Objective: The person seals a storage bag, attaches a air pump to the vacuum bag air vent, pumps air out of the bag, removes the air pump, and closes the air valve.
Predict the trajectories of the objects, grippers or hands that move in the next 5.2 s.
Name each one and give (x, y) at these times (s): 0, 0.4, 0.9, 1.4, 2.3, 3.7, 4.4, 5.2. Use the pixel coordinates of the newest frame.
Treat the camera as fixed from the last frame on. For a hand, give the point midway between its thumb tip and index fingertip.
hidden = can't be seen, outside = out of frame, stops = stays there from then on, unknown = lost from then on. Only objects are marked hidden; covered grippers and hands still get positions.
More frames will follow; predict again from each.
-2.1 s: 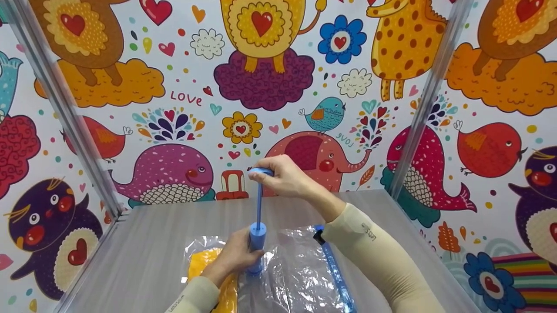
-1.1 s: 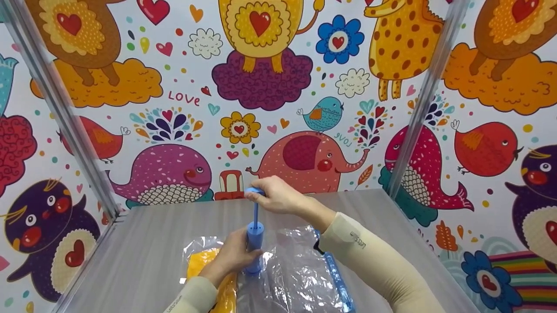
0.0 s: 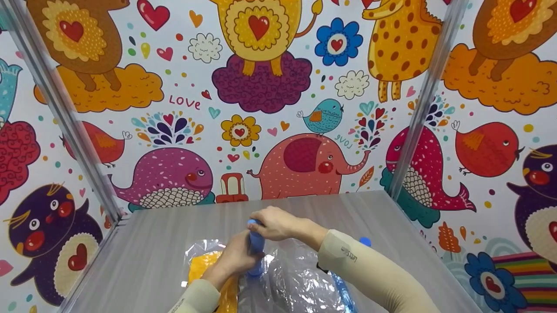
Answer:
right hand: (252, 232) (253, 232) (252, 228) (252, 220) (250, 205) (251, 205) (251, 222) (252, 232)

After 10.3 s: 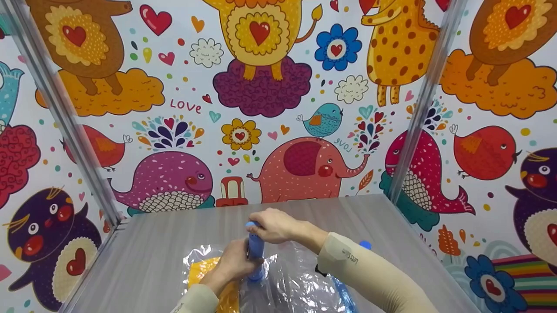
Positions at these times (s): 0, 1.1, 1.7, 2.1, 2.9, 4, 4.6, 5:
left hand: (260, 260) (258, 260) (260, 259) (260, 260) (257, 258) (229, 276) (230, 287) (230, 289)
right hand: (251, 234) (251, 234) (256, 229) (255, 233) (249, 238) (251, 245) stops

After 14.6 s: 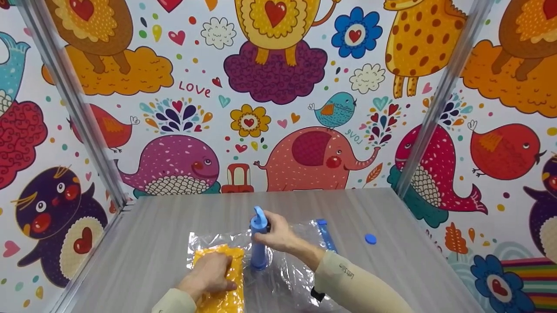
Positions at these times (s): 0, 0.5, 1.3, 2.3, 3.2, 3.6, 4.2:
blue hand air pump: (259, 238) (263, 236) (261, 239) (258, 238) (257, 235) (255, 235) (266, 220)
right hand: (251, 235) (257, 232) (251, 231) (251, 235) (252, 231) (253, 232) (263, 216)

